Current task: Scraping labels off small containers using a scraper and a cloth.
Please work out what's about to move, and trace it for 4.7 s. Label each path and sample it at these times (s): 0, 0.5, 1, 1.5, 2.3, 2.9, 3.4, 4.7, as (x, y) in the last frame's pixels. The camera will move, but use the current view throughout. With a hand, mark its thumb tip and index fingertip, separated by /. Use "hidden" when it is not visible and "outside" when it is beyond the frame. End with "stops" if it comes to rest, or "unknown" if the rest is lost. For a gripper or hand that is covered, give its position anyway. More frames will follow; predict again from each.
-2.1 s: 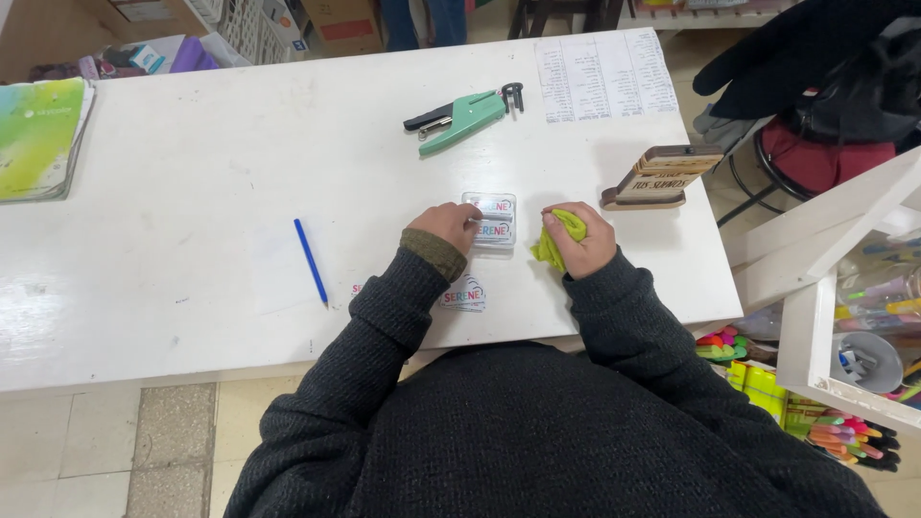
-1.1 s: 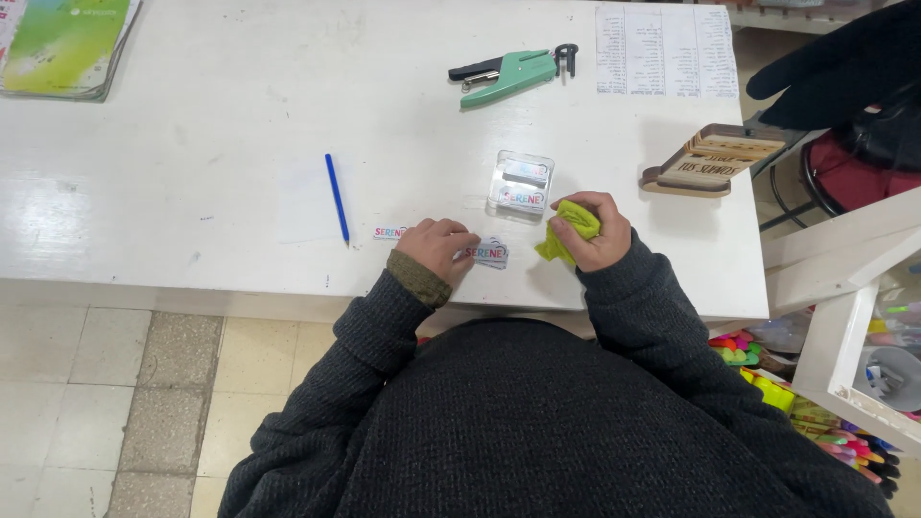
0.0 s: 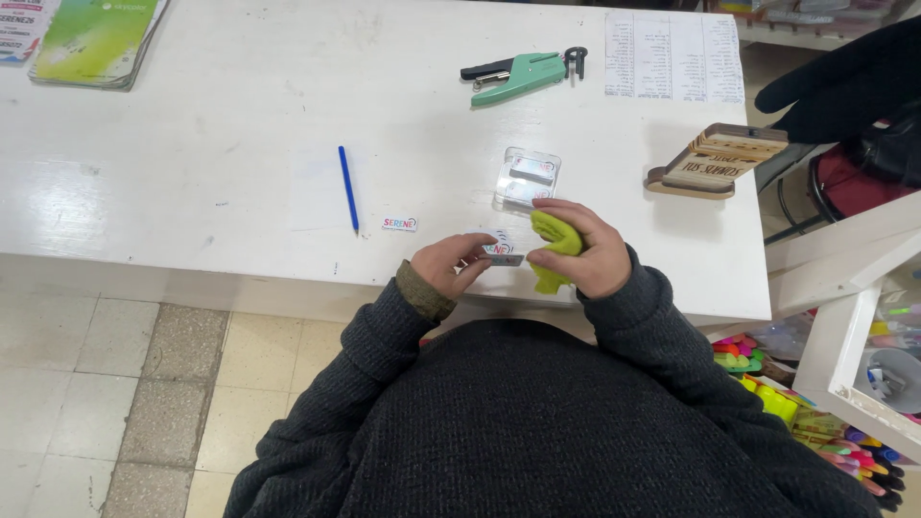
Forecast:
yellow-green cloth: (555, 245) (533, 258) (597, 195) (594, 187) (580, 202) (542, 255) (538, 257) (529, 272)
SERENE label: (501, 259) (513, 214) (526, 171) (533, 170) stops
left hand: (486, 261)/(492, 242) (512, 263)/(511, 253) (513, 166)/(508, 166) (521, 158)/(507, 158) (477, 256)/(478, 238) (487, 251)/(487, 235) (486, 248)/(483, 222) (497, 273)/(502, 250)
right hand: (532, 259)/(537, 210) (516, 273)/(519, 251) (582, 187)/(593, 183) (581, 182)/(590, 177) (560, 200)/(571, 185) (528, 258)/(517, 236) (524, 260)/(519, 242) (514, 279)/(509, 251)

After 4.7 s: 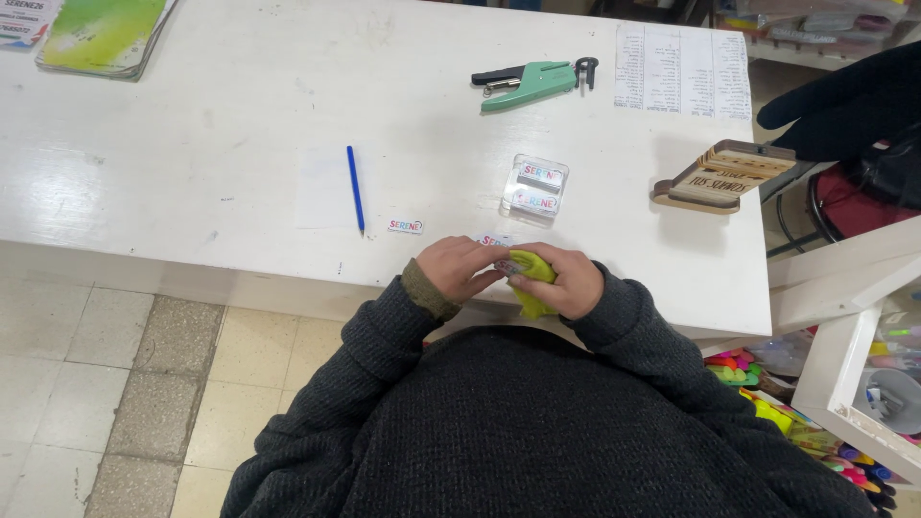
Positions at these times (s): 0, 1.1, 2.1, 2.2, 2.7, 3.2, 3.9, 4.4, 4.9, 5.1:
yellow-green cloth: (532, 276) (591, 217) (587, 219) (582, 221) (536, 258) (537, 259) (536, 248) (550, 253) (580, 213) (593, 197)
SERENE label: (505, 266) (535, 181) (546, 171) stops
SERENE label: hidden (498, 246) (501, 247) (501, 250) (503, 248) (505, 249) hidden hidden (541, 186) (535, 185)
left hand: (500, 275)/(506, 253) (516, 187)/(511, 185) (479, 258)/(484, 238) (481, 257)/(484, 239) (488, 253)/(485, 239) (488, 256)/(486, 239) (513, 249)/(510, 248) (521, 251)/(522, 244) (519, 191)/(516, 189) (520, 180)/(518, 173)
right hand: (517, 282)/(513, 254) (578, 212)/(583, 198) (575, 215)/(581, 200) (567, 219)/(574, 203) (524, 267)/(518, 245) (525, 263)/(521, 243) (516, 265)/(533, 195) (533, 262)/(538, 247) (563, 211)/(571, 201) (578, 191)/(585, 179)

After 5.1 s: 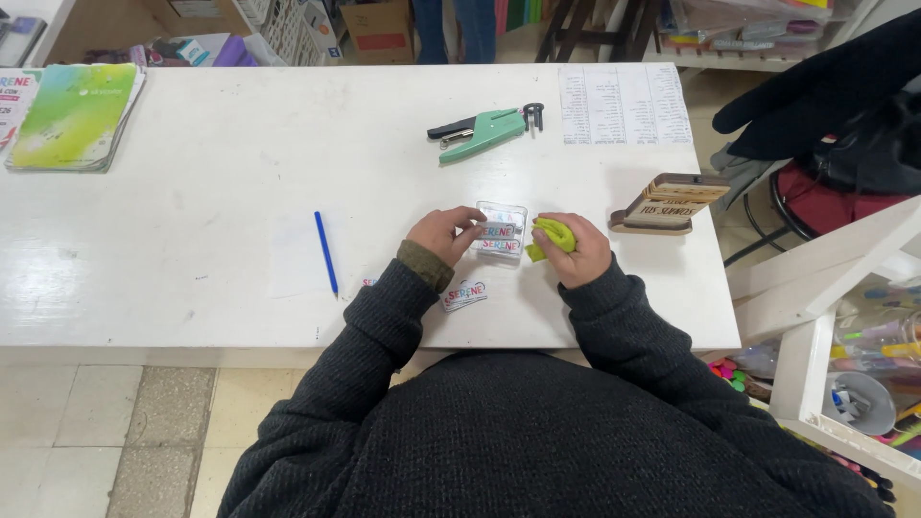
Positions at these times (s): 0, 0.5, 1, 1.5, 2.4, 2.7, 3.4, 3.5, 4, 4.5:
yellow-green cloth: (551, 237) (551, 240) (528, 265) (508, 292) (508, 305) (512, 302) (561, 261) (559, 266) hidden hidden
SERENE label: (463, 294) (463, 294) (470, 288) (470, 296) (488, 296) (495, 296) (514, 231) (516, 211) (504, 212) (507, 222)
left hand: (480, 227)/(479, 219) (489, 238)/(485, 231) (460, 305)/(452, 286) (457, 296)/(451, 293) (490, 322)/(495, 311) (483, 303)/(485, 286) (496, 236)/(493, 225) (502, 231)/(490, 209) (510, 262)/(491, 233) (502, 261)/(493, 232)
right hand: (536, 233)/(541, 221) (536, 237)/(540, 225) (512, 271)/(514, 252) (493, 301)/(495, 280) (492, 313)/(486, 282) (495, 308)/(494, 281) (532, 242)/(527, 227) (532, 218)/(529, 205) (521, 212)/(514, 205) (518, 220)/(511, 215)

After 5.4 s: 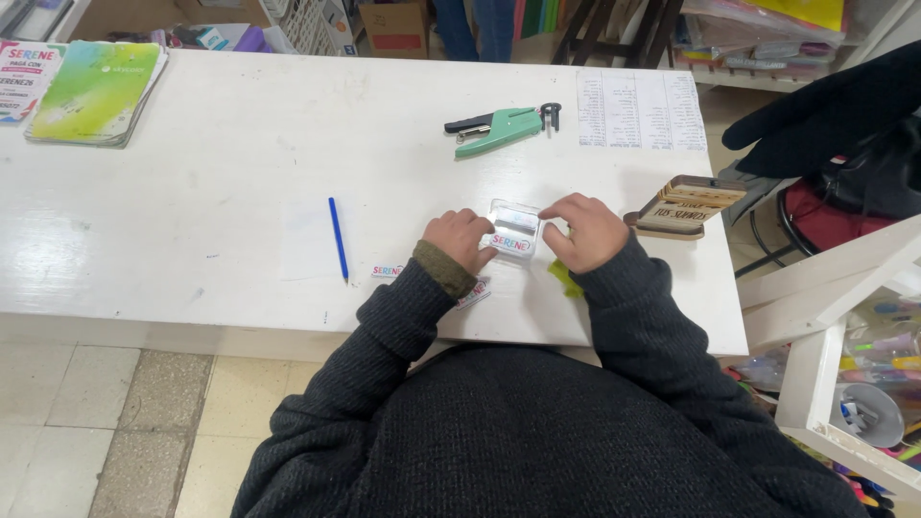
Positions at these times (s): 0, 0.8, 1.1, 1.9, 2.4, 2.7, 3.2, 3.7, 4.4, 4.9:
yellow-green cloth: (567, 278) (550, 274) (495, 278) (510, 291) (579, 237) (575, 242) (574, 241) (577, 243) (574, 247) (568, 250)
SERENE label: hidden (480, 280) (471, 280) (490, 285) (517, 215) (524, 214) (521, 214) stops
left hand: (493, 257)/(486, 234) (467, 282)/(468, 277) (470, 286)/(475, 267) (483, 287)/(481, 278) (505, 208)/(506, 203) (511, 209)/(505, 202) (506, 222)/(509, 213) (515, 233)/(508, 234) (478, 257)/(464, 247) (454, 277)/(450, 270)
right hand: (547, 228)/(548, 218) (544, 288)/(551, 255) (494, 304)/(493, 269) (501, 305)/(503, 268) (572, 240)/(584, 219) (569, 245)/(577, 225) (568, 246)/(578, 225) (569, 245)/(578, 225) (566, 251)/(576, 230) (560, 257)/(570, 233)

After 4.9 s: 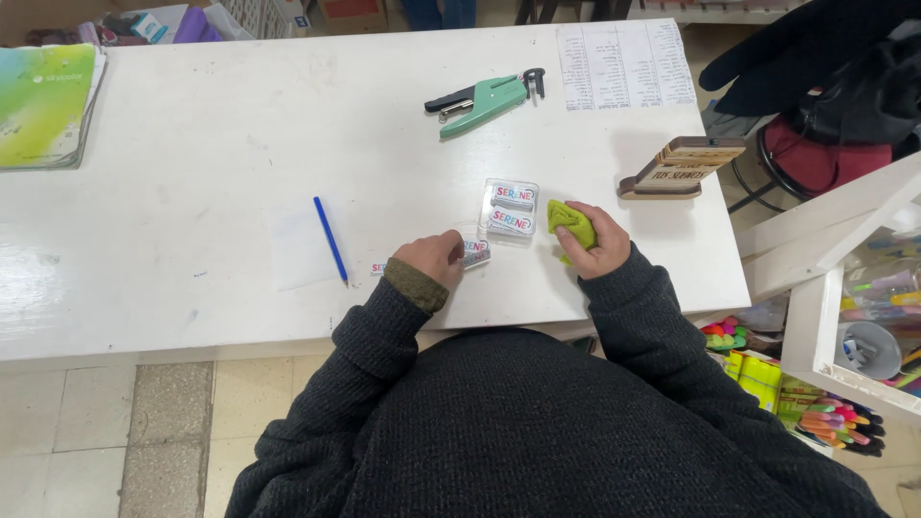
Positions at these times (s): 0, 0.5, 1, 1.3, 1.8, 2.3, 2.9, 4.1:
yellow-green cloth: (570, 224) (571, 229) (534, 279) (539, 272) (581, 203) (575, 207) (575, 212) (540, 246)
SERENE label: (472, 252) (480, 253) (494, 235) (502, 223) (516, 204) (516, 193) stops
SERENE label: hidden hidden hidden hidden (481, 267) (481, 267) (481, 267) (523, 246)
left hand: (457, 264)/(451, 257) (468, 256)/(461, 257) (513, 281)/(511, 269) (521, 270)/(516, 265) (497, 197)/(504, 193) (500, 212)/(501, 209) (480, 232)/(467, 226) (515, 251)/(516, 243)
right hand: (562, 232)/(570, 206) (561, 237)/(572, 211) (522, 292)/(518, 246) (527, 282)/(522, 238) (576, 213)/(589, 181) (568, 216)/(579, 187) (567, 224)/(579, 194) (530, 262)/(533, 222)

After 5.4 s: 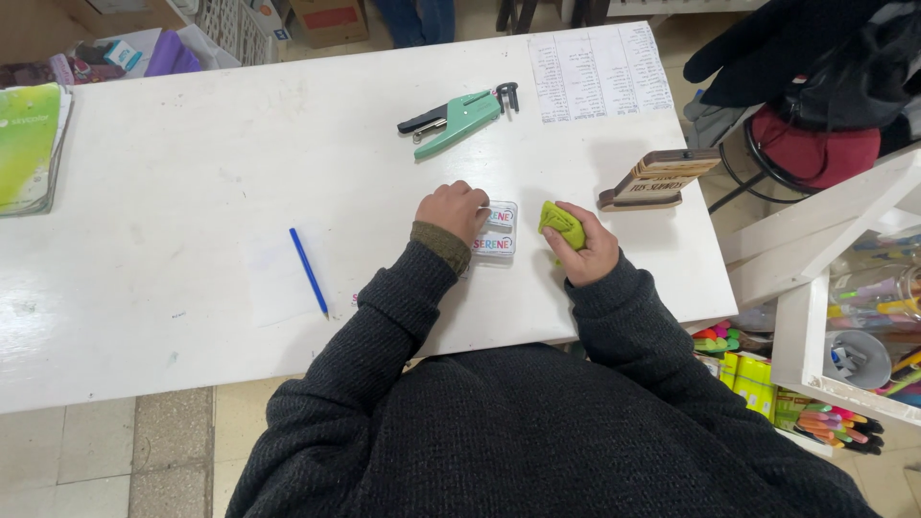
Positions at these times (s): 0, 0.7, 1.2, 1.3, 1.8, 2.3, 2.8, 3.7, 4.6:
yellow-green cloth: (561, 223) (558, 228) (553, 232) (554, 233) (552, 233) (496, 284) (535, 256) (547, 232) (555, 230)
SERENE label: hidden (450, 267) (453, 273) (457, 273) (466, 277) (476, 263) (489, 245) stops
left hand: (485, 211)/(477, 208) (444, 244)/(433, 238) (435, 275)/(428, 266) (440, 276)/(434, 267) (449, 274)/(444, 271) (483, 289)/(482, 280) (472, 251)/(467, 246) (482, 237)/(485, 227) (441, 262)/(437, 258)
right hand: (549, 233)/(560, 207) (546, 238)/(558, 210) (541, 242)/(552, 214) (541, 243)/(552, 215) (540, 244)/(552, 215) (491, 315)/(485, 249) (520, 272)/(522, 236) (534, 245)/(544, 217) (541, 244)/(560, 209)

